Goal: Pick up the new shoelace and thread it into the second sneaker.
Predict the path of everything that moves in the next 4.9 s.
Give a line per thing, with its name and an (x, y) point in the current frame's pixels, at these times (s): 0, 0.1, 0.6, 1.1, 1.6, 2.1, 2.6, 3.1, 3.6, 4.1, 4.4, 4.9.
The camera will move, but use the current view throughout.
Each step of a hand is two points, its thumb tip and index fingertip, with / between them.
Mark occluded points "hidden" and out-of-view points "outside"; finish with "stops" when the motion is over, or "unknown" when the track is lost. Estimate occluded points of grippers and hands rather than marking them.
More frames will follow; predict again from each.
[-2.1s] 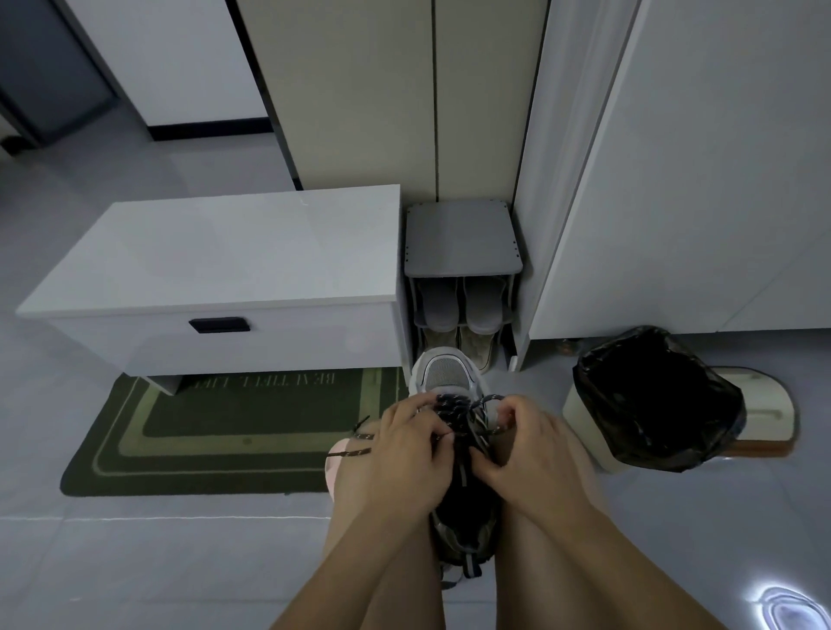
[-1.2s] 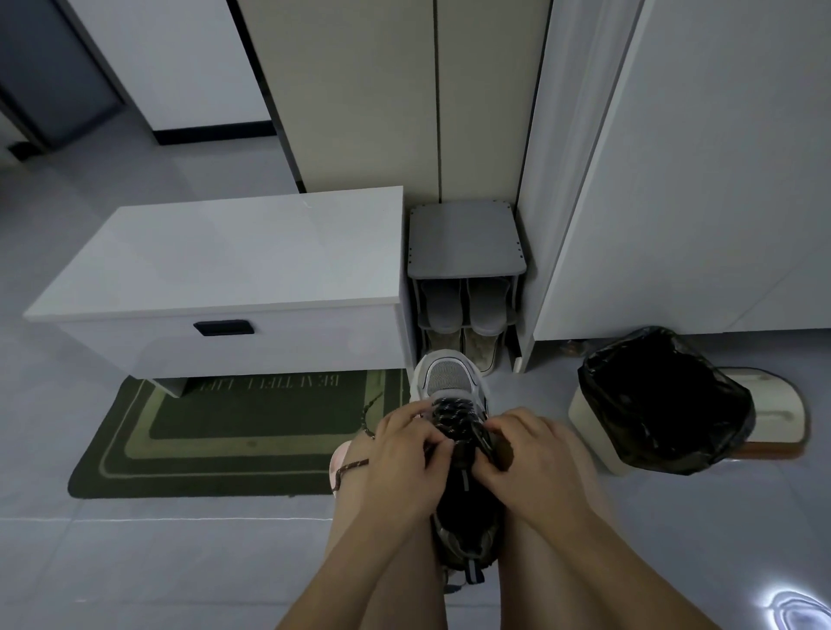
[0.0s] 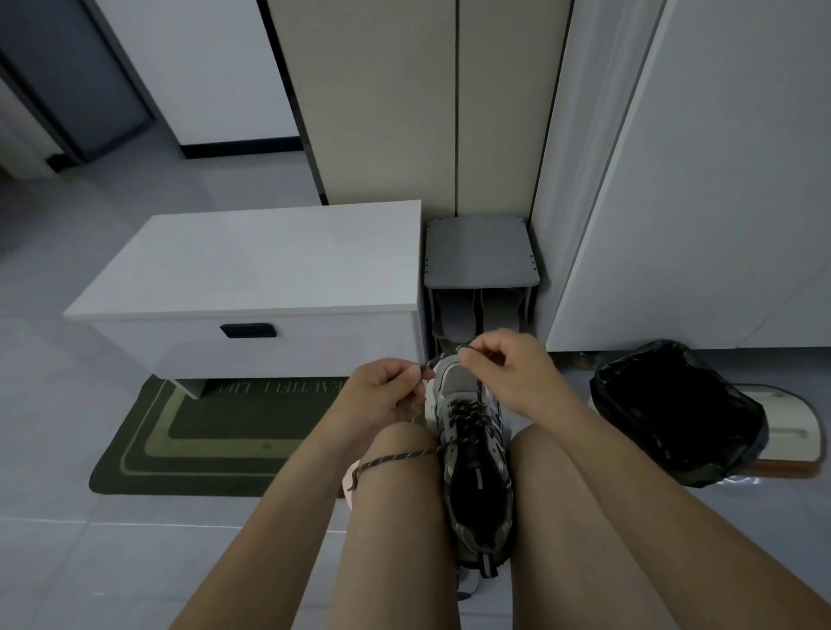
dark speckled shoelace: (454, 409) (453, 408) (446, 406) (454, 411) (457, 411) (457, 410) (474, 421) (477, 424) (484, 426) (477, 426) stops
left hand: (418, 370)/(434, 379) (423, 382)/(438, 390) (420, 420)/(420, 418) (436, 422)/(437, 417) (447, 429)/(444, 422) (474, 449)/(447, 427) (463, 461)/(437, 407) (457, 462)/(449, 419) (462, 463)/(455, 433) (455, 447)/(440, 455) (464, 453)/(461, 451) (485, 452)/(485, 445)
right hand: (457, 350)/(462, 366) (456, 348)/(457, 362) (454, 389)/(464, 403) (462, 438)/(460, 438) (457, 434)/(453, 429) (458, 435)/(459, 432) (518, 423)/(525, 430) (538, 388)/(530, 401) (575, 385)/(567, 385) (534, 416)/(526, 412) (509, 441)/(508, 448) (486, 454)/(492, 442)

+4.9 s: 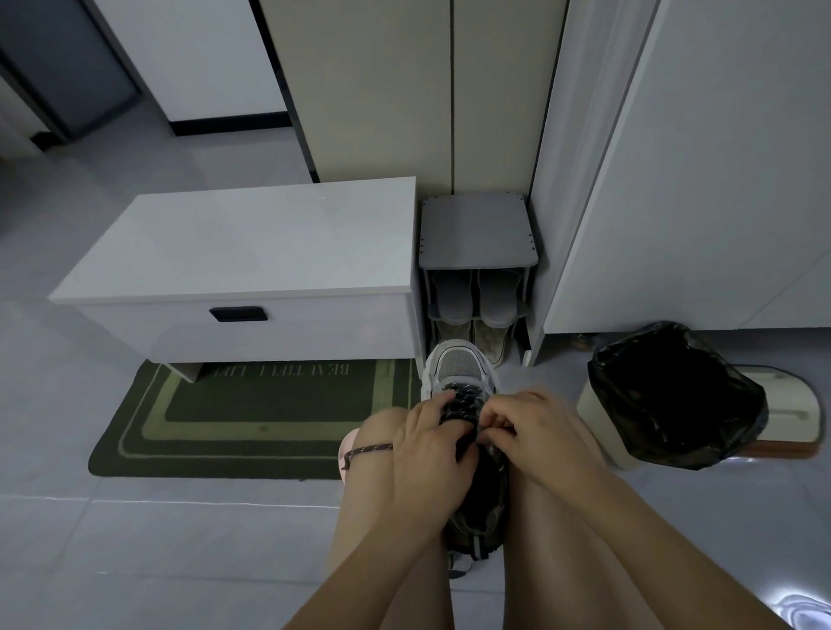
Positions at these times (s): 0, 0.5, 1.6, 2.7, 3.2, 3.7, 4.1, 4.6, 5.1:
dark speckled shoelace: (464, 410) (464, 416) (469, 413) (463, 413) (445, 405) (448, 388) (425, 392) (442, 398) (444, 398)
left hand: (476, 439)/(477, 431) (454, 446)/(452, 450) (475, 464)/(467, 471) (455, 443)/(450, 462) (423, 399)/(425, 412) (418, 423)/(418, 428) (414, 438)/(412, 440) (431, 430)/(430, 422) (444, 431)/(442, 429)
right hand: (478, 440)/(484, 429) (483, 456)/(500, 444) (489, 425)/(489, 422) (486, 412)/(495, 416) (445, 395)/(446, 393) (454, 333)/(454, 344) (424, 374)/(414, 363) (460, 451)/(459, 444) (456, 443)/(453, 439)

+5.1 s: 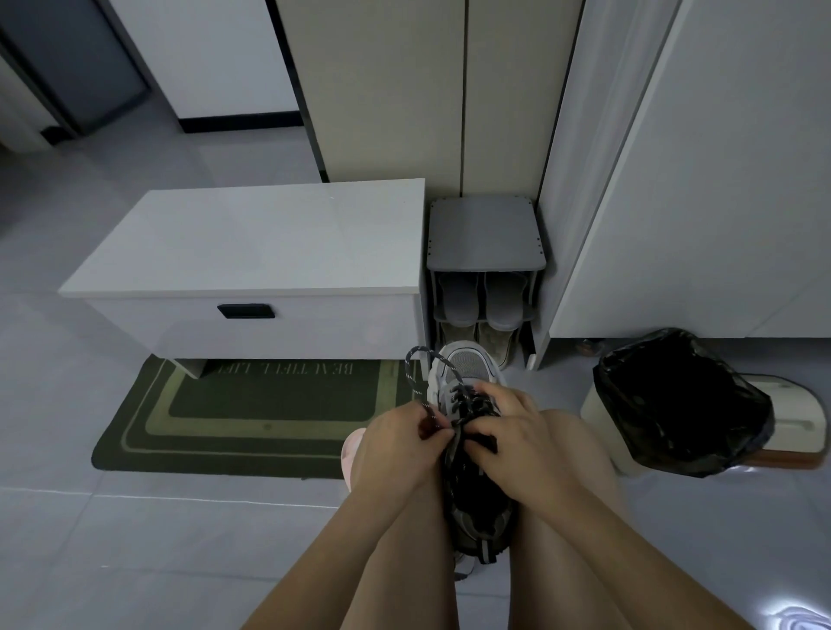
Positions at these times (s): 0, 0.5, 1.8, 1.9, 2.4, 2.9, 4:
dark speckled shoelace: (453, 399) (462, 402) (469, 420) (472, 423) (458, 413) (470, 419) (473, 425)
left hand: (453, 432)/(451, 430) (467, 444)/(451, 434) (464, 445)/(456, 422) (463, 445)/(452, 422) (454, 445)/(442, 423) (455, 443)/(452, 399) (458, 445)/(451, 425)
right hand: (465, 444)/(461, 440) (472, 445)/(469, 442) (499, 449)/(497, 457) (527, 448)/(522, 457) (463, 443)/(465, 445) (482, 441)/(488, 438) (501, 434)/(519, 442)

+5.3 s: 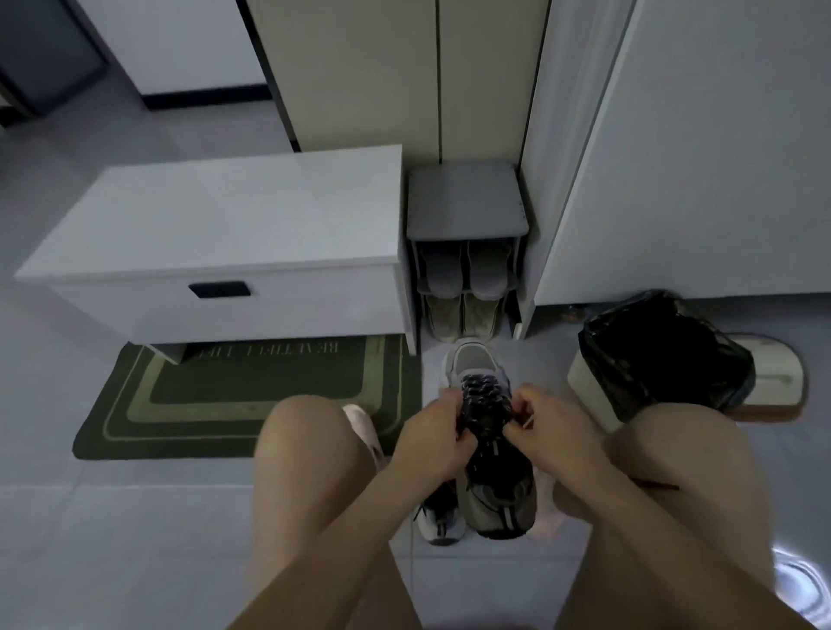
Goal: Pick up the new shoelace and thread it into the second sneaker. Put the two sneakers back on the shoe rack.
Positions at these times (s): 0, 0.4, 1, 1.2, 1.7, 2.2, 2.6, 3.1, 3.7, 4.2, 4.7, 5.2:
grey and black sneaker: (488, 439) (508, 479) (494, 452) (493, 421) (492, 395) stops
grey and black sneaker: (440, 504) (440, 504) (439, 485) (439, 435) (443, 403) (442, 392) stops
dark speckled shoelace: (483, 403) (509, 454) (494, 437) (494, 408) (494, 383) stops
left hand: (468, 428)/(461, 416) (497, 463)/(486, 446) (431, 454)/(427, 459) (430, 418)/(427, 423) (443, 394)/(429, 378) (487, 383)/(487, 380) (483, 378)/(482, 380) (482, 372)/(482, 378) (485, 370)/(483, 374) (486, 369)/(483, 370) (494, 380)/(486, 382) (490, 373)/(487, 372)
right hand: (504, 423)/(516, 416) (522, 456)/(528, 457) (508, 452)/(511, 446) (506, 424)/(507, 420) (507, 397)/(509, 387) (503, 392)/(506, 388) (507, 380)/(510, 381) (506, 387)/(507, 383) (504, 384)/(507, 380) (505, 379)/(506, 379) (495, 380)/(508, 385) (506, 379)/(507, 383)

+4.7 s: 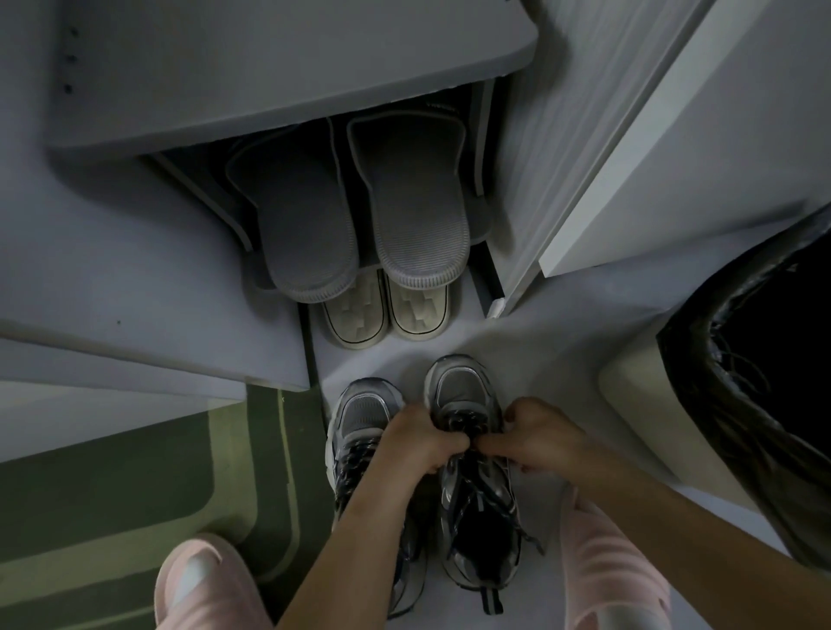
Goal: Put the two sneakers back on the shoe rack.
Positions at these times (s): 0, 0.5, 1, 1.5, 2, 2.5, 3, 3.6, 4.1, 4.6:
left hand: (468, 440)/(451, 436) (459, 432)/(453, 430) (460, 471)/(451, 446) (468, 506)/(484, 505) (459, 508)/(461, 510) (335, 513)/(327, 521) (350, 486)/(350, 489) (337, 486)/(343, 478) (334, 461)/(342, 460) (340, 469)/(338, 468)
right hand: (470, 443)/(500, 449) (493, 435)/(497, 445) (488, 480)/(494, 470) (495, 502)/(499, 511) (485, 563)/(494, 540) (388, 490)/(394, 495) (386, 491)/(394, 494) (381, 471)/(381, 471) (390, 447)/(386, 447) (381, 460)/(385, 454)

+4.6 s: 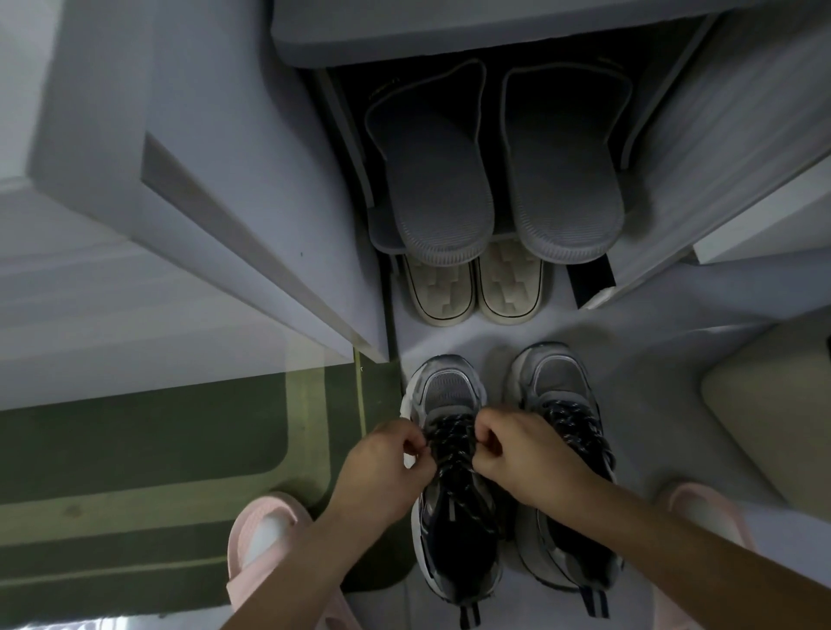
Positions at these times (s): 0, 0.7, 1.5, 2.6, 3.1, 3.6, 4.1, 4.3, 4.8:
left hand: (427, 445)/(425, 444) (426, 421)/(423, 423) (440, 433)/(428, 430) (439, 441)/(431, 453) (446, 484)/(435, 426) (459, 532)/(438, 464) (426, 503)/(424, 503) (451, 526)/(454, 505) (443, 512)/(411, 507)
right hand: (475, 441)/(478, 436) (467, 419)/(470, 413) (463, 421)/(488, 448) (468, 446)/(492, 470) (472, 478)/(469, 411) (467, 553)/(480, 514) (460, 507)/(454, 510) (512, 588)/(497, 563) (592, 481)/(658, 494)

